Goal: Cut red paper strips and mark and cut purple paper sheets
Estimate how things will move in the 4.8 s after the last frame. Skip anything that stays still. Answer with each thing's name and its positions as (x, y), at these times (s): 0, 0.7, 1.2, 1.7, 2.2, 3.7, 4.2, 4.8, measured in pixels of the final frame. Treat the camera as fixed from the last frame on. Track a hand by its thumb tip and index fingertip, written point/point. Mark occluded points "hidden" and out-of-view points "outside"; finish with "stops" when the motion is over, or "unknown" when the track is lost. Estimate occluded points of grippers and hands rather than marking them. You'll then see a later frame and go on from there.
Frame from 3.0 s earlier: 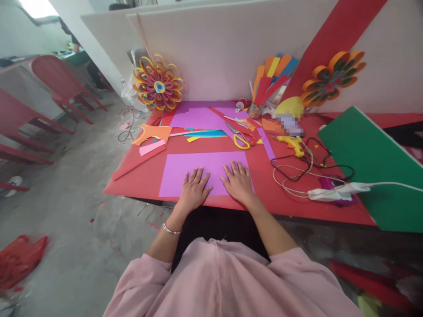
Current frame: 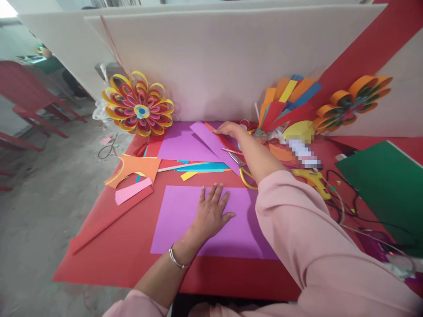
wide red paper strip: (227, 144) (184, 130) (225, 228) (213, 220) (214, 221) (212, 222) (211, 219) (213, 215)
purple paper sheet: (211, 221) (211, 221) (211, 221) (201, 213) (208, 218) (212, 226) (211, 230) (215, 232)
left hand: (234, 214)/(228, 193) (234, 221)/(229, 203) (212, 238)/(207, 219) (209, 241)/(205, 222) (223, 260)/(222, 246) (215, 258)/(215, 235) (218, 279)/(224, 256) (220, 295)/(228, 268)
right hand: (209, 132)/(216, 134) (178, 118)/(194, 135) (231, 226)/(228, 210) (220, 234)/(224, 215) (219, 229)/(220, 215) (241, 235)/(242, 217) (242, 236)/(244, 215) (244, 230)/(245, 211)

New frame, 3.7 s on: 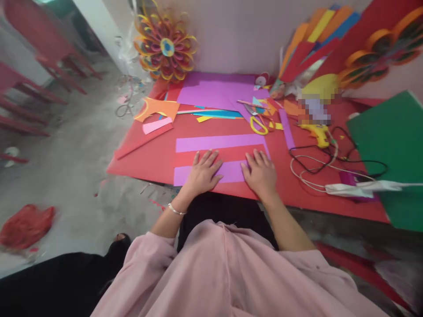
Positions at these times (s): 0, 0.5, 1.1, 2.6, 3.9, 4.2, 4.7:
wide red paper strip: (221, 155) (221, 152) (223, 150) (236, 153) (218, 152) (218, 151) (235, 153)
purple paper sheet: (221, 160) (220, 162) (223, 164) (236, 168) (220, 167) (219, 167) (235, 167)
left hand: (222, 175)/(223, 162) (222, 185)/(229, 173) (223, 193)/(230, 181) (236, 168)/(240, 154) (233, 163)/(237, 154) stops

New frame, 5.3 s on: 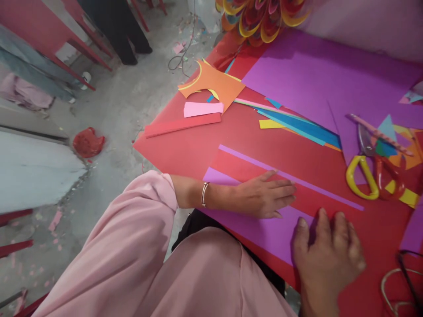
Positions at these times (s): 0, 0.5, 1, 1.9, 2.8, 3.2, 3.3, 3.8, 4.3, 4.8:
wide red paper strip: (286, 191) (285, 189) (284, 189) (263, 179) (283, 191) (288, 193) (289, 194) (287, 190) stops
purple paper sheet: (278, 209) (277, 207) (277, 207) (258, 200) (275, 208) (281, 212) stops

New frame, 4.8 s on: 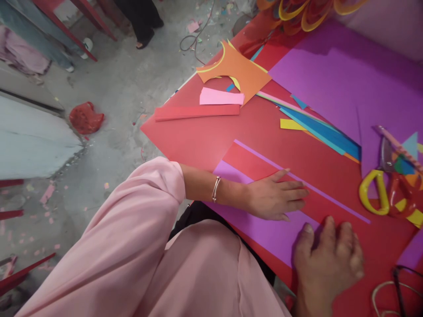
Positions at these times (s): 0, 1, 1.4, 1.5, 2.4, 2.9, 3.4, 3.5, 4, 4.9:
wide red paper strip: (295, 195) (275, 182) (279, 183) (282, 184) (321, 202) stops
purple paper sheet: (284, 213) (268, 202) (276, 204) (280, 206) (325, 225) stops
left hand: (287, 215)/(302, 204) (285, 212)/(301, 206) (284, 212)/(303, 205) (285, 215)/(306, 207) (346, 238)/(364, 239) (331, 230)/(352, 236) (331, 230)/(368, 244) (331, 230)/(369, 245) (331, 229)/(364, 243) (335, 231)/(363, 242)
right hand: (305, 226)/(332, 216) (310, 226)/(326, 215) (308, 221)/(320, 208) (307, 221)/(320, 208) (327, 244)/(338, 230) (329, 244)/(340, 230) (332, 247)/(341, 234) (331, 247)/(339, 233) (332, 247)/(339, 234) (330, 246)/(337, 231)

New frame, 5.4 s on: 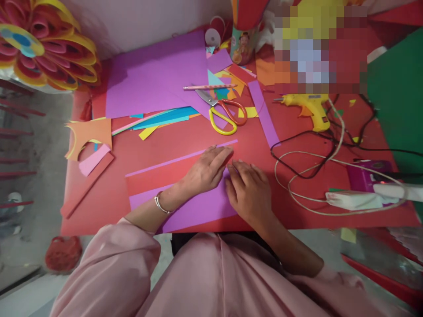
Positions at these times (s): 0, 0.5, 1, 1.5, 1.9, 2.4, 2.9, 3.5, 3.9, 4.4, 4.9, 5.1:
wide red paper strip: (182, 170) (173, 173) (184, 170) (185, 171) (182, 171) (181, 172) (175, 173) (169, 175) (178, 171) (175, 174) stops
purple paper sheet: (186, 185) (175, 192) (180, 190) (180, 191) (177, 193) stops
pink pencil: (209, 87) (209, 87) (209, 87) (209, 87) (209, 87) (209, 87) (209, 87) (209, 87) (208, 87) (260, 135) (274, 154) (273, 154)
left hand: (223, 167)/(234, 150) (202, 181)/(209, 171) (185, 189)/(186, 172) (181, 191)/(182, 174) (172, 196)/(170, 178) (169, 197)/(170, 181) (194, 192)/(210, 169) (193, 187)/(211, 166) (205, 185)/(215, 170) stops
right hand: (227, 179)/(227, 165) (226, 178)/(221, 164) (205, 179)/(197, 165) (197, 177)/(190, 167) (198, 178)/(190, 167) (196, 179)/(188, 168) (191, 179)/(189, 173) (199, 186)/(191, 182) (214, 89)/(216, 87) (230, 119)/(229, 121) (241, 138)/(245, 146) (241, 139)/(244, 147)

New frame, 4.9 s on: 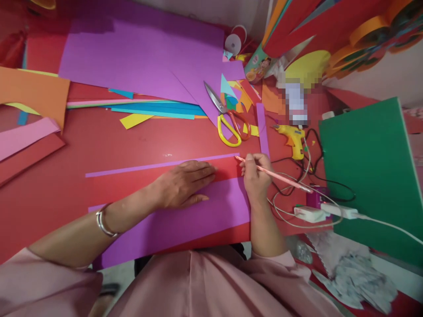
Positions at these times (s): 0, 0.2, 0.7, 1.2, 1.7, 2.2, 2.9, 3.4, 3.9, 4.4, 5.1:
pink pencil: (273, 174) (272, 173) (271, 172) (271, 172) (278, 180) (261, 174) (261, 174) (251, 176) stops
right hand: (248, 153)/(246, 161) (247, 154)/(244, 161) (245, 154)/(243, 161) (245, 153)/(243, 161) (251, 156)/(247, 163) (235, 156)/(232, 163) (234, 156)/(233, 163) (227, 158)/(227, 164) (224, 157)/(223, 165) stops

